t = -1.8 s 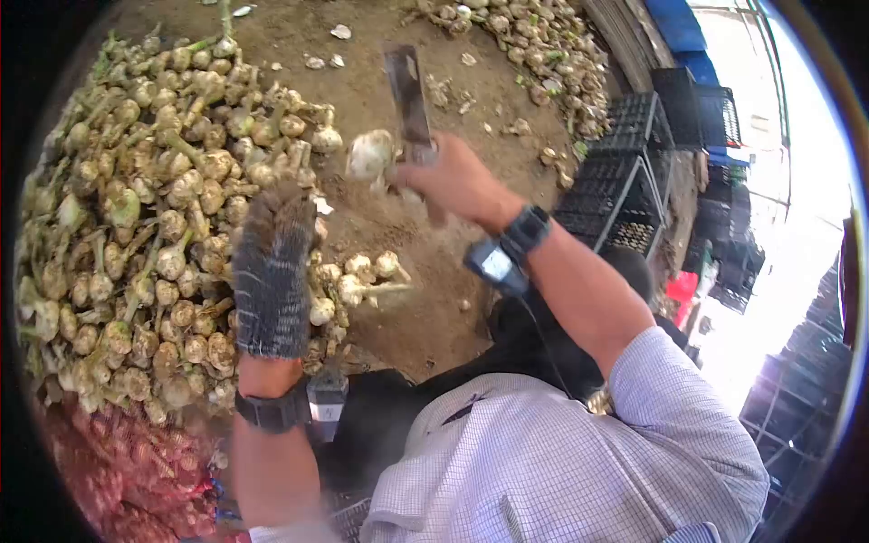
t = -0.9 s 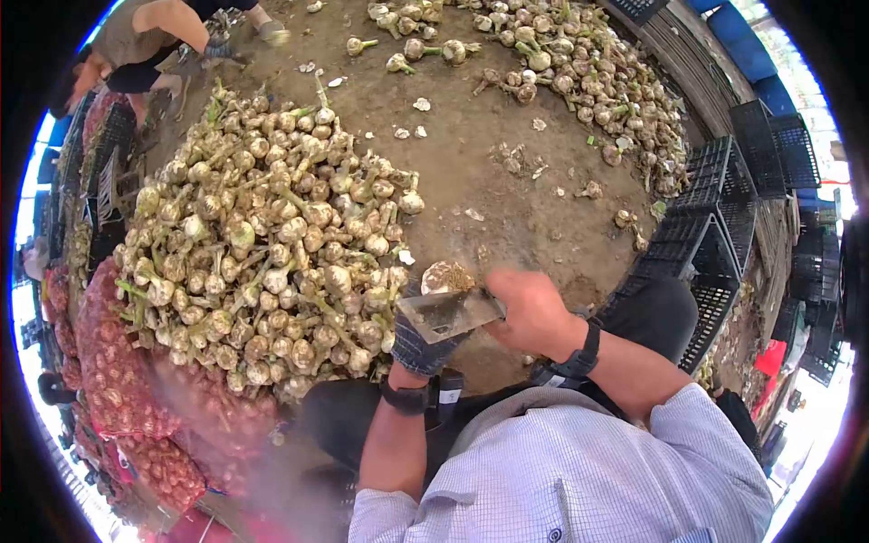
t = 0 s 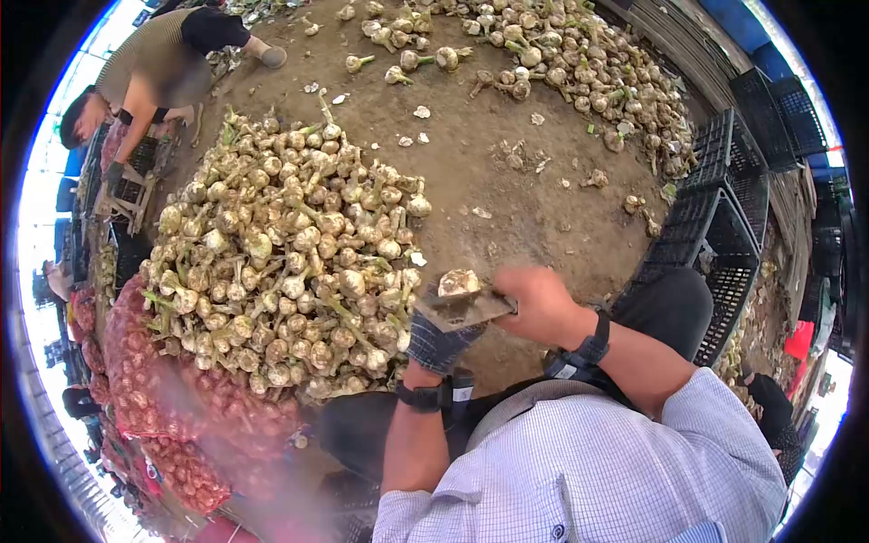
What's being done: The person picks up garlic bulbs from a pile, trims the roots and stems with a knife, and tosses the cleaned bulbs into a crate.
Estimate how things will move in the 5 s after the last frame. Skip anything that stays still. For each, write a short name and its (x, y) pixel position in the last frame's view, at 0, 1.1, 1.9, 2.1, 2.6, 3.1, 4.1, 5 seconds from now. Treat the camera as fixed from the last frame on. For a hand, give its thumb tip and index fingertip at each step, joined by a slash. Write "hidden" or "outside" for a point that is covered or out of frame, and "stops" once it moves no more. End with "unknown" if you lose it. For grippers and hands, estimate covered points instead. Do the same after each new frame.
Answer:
broad-bladed knife: (468, 308) (472, 286) (535, 105) (552, 65) (710, 233) (729, 224) (638, 174) (575, 52)
garlic bulb: (459, 285) (470, 326) (491, 162) hidden hidden hidden hidden hidden
wooden folding stool: (129, 197) (129, 197) (129, 197) (129, 197) (318, 65) (330, 73) (558, 407) (537, 385)
left hand: (487, 313)/(470, 286) (473, 313)/(473, 302) (462, 307)/(420, 268) (375, 242)/(345, 213) (313, 86)/(319, 100) (282, 82)/(288, 86) (535, 457)/(537, 429) (453, 324)/(450, 315)
right hand: (497, 311)/(502, 294) (505, 303)/(505, 286) (511, 159)/(522, 155) (545, 104)/(560, 101) (702, 270)/(710, 264) (722, 252)/(728, 250) (648, 193)/(660, 191) (572, 71)/(581, 60)

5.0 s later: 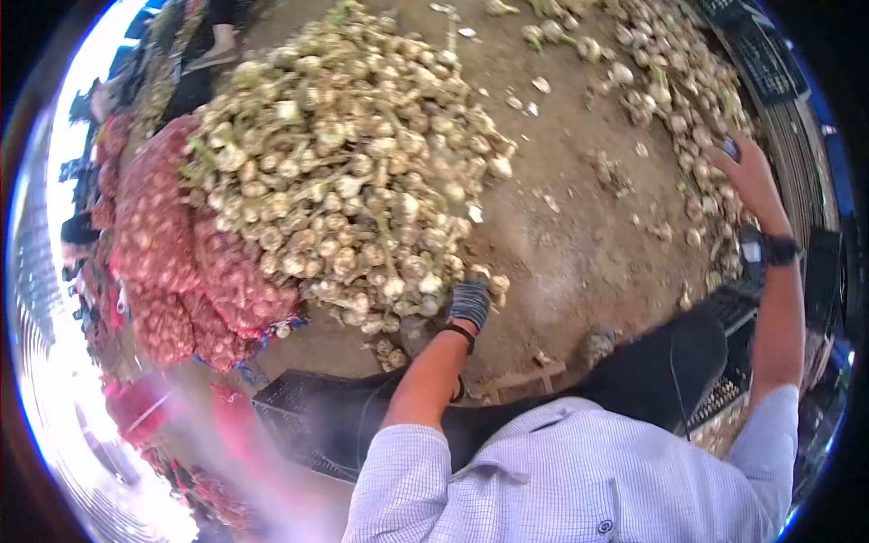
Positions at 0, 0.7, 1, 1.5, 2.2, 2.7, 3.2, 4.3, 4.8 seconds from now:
broad-bladed knife: (721, 137) (580, 344) (504, 367) (554, 381) (511, 390) (532, 388) (497, 398) hidden (676, 277)
garlic bulb: (497, 286) (455, 316) (508, 424) (502, 394) (498, 389) (493, 368) (491, 364) (502, 374) (648, 245)
left hand: (479, 290)/(479, 279) (436, 306)/(444, 295) (514, 415)/(514, 386) (500, 385)/(514, 372) (510, 404)/(505, 374) (503, 398)/(503, 367) (498, 392)/(503, 372) (491, 388)/(503, 361) (434, 294)/(419, 280)
right hand: (711, 152)/(721, 145) (563, 398)/(583, 367) (493, 415)/(507, 379) (547, 396)/(557, 375) (502, 417)/(510, 385) (520, 407)/(526, 386) (520, 412)/(525, 388) (553, 341)/(563, 325) (643, 268)/(634, 263)

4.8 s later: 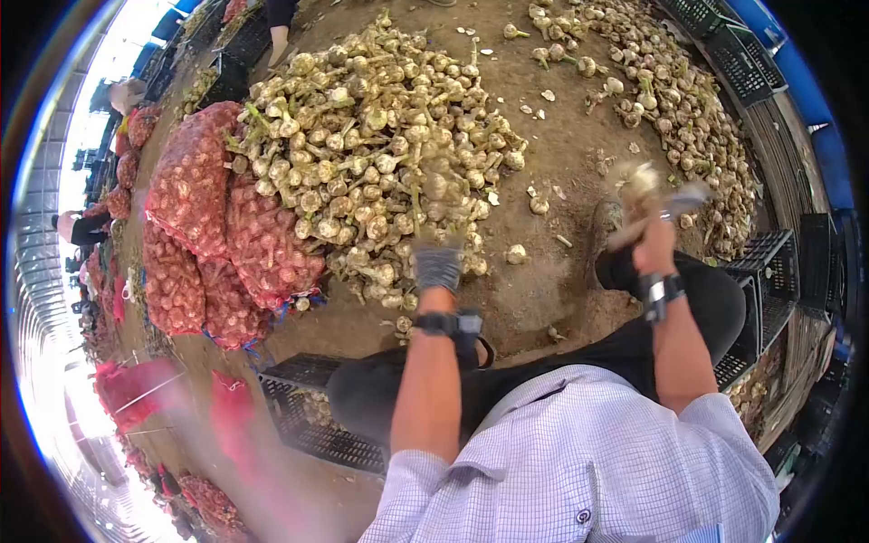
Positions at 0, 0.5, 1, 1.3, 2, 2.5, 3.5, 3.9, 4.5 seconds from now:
broad-bladed knife: (665, 210) (621, 212) (556, 221) (592, 229) (550, 307) (586, 243) (558, 257) (548, 289) (560, 254)
garlic bulb: hidden hidden (517, 250) (558, 272) (530, 287) (544, 285) hidden hidden hidden
garlic bulb: hidden hidden hidden hidden hidden hidden (498, 319) (516, 324) hidden
left hand: (463, 243)/(448, 235) (366, 254)/(351, 247) (509, 240)/(504, 232) (559, 294)/(549, 253) (545, 315)/(537, 296) (561, 307)/(546, 273) (497, 314)/(505, 297) (516, 291)/(528, 293) (513, 200)/(500, 194)
right hand: (637, 205)/(630, 205) (602, 233)/(602, 231) (553, 260)/(555, 250) (577, 273)/(563, 266) (572, 322)/(577, 304) (579, 279)/(576, 279) (576, 282)/(580, 273) (553, 304)/(552, 291) (571, 279)/(578, 279)

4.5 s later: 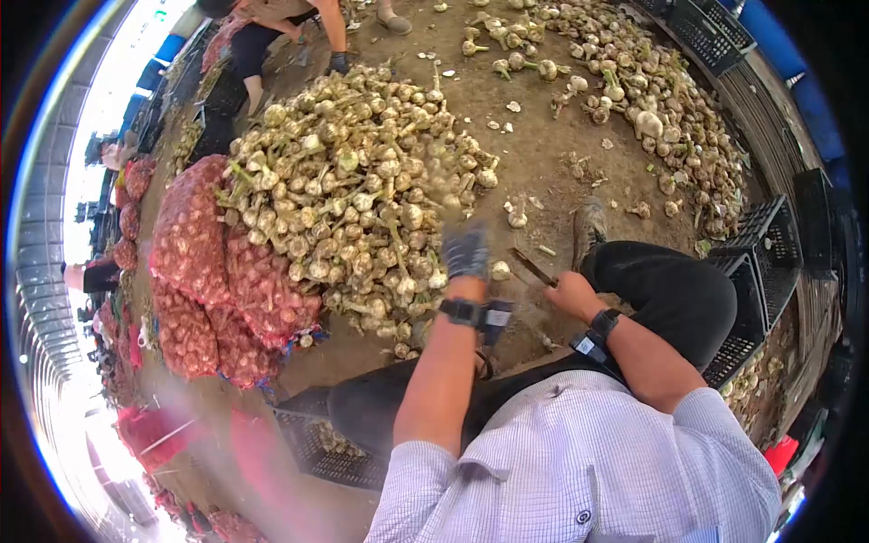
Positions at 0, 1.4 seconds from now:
broad-bladed knife: (534, 267) (536, 296)
left hand: (476, 224)/(465, 219) (429, 301)/(422, 302)
right hand: (547, 291)/(556, 289) (537, 306)/(547, 305)

